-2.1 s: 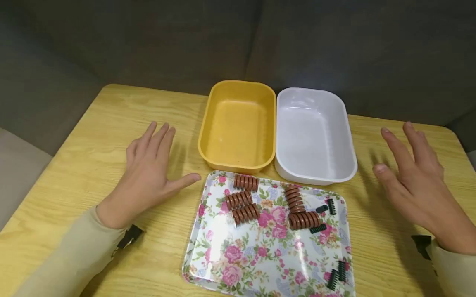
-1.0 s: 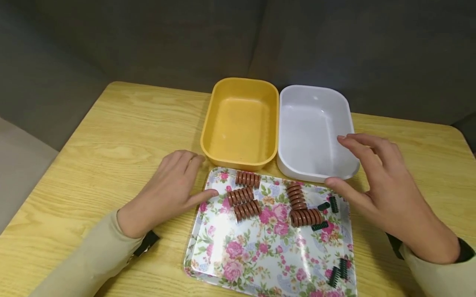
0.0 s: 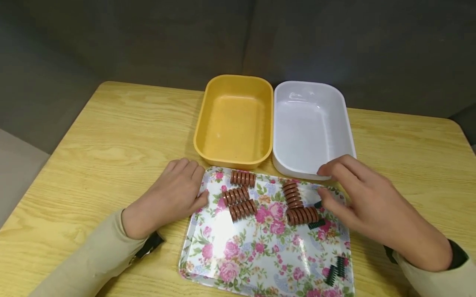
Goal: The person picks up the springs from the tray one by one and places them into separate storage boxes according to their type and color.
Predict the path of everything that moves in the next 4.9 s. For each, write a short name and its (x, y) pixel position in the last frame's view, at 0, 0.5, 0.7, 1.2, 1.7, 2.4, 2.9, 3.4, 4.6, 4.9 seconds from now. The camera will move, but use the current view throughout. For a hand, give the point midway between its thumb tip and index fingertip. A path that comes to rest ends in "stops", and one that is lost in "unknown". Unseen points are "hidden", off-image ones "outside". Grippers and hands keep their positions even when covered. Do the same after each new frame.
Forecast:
large brown coil spring: (303, 216) (303, 216) (303, 216) (303, 216) (301, 216) (300, 217) (301, 219) (301, 220) (297, 224) (292, 226)
right hand: (325, 184) (308, 192) (301, 196) (293, 208) (294, 217) (297, 219) (298, 223) (298, 224) (292, 229) (287, 228)

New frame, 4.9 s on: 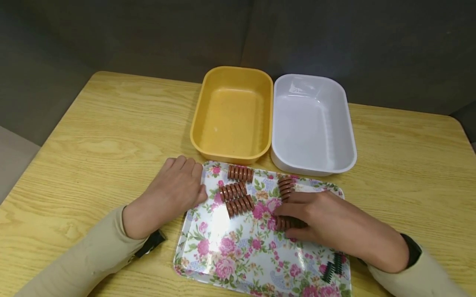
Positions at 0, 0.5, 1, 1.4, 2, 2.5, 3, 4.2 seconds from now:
large brown coil spring: (291, 224) (288, 224) (289, 224) (294, 223) (288, 217) (291, 201) (303, 180) (320, 126)
right hand: (285, 225) (281, 225) (282, 227) (287, 224) (288, 217) (295, 199) (307, 175) (327, 118)

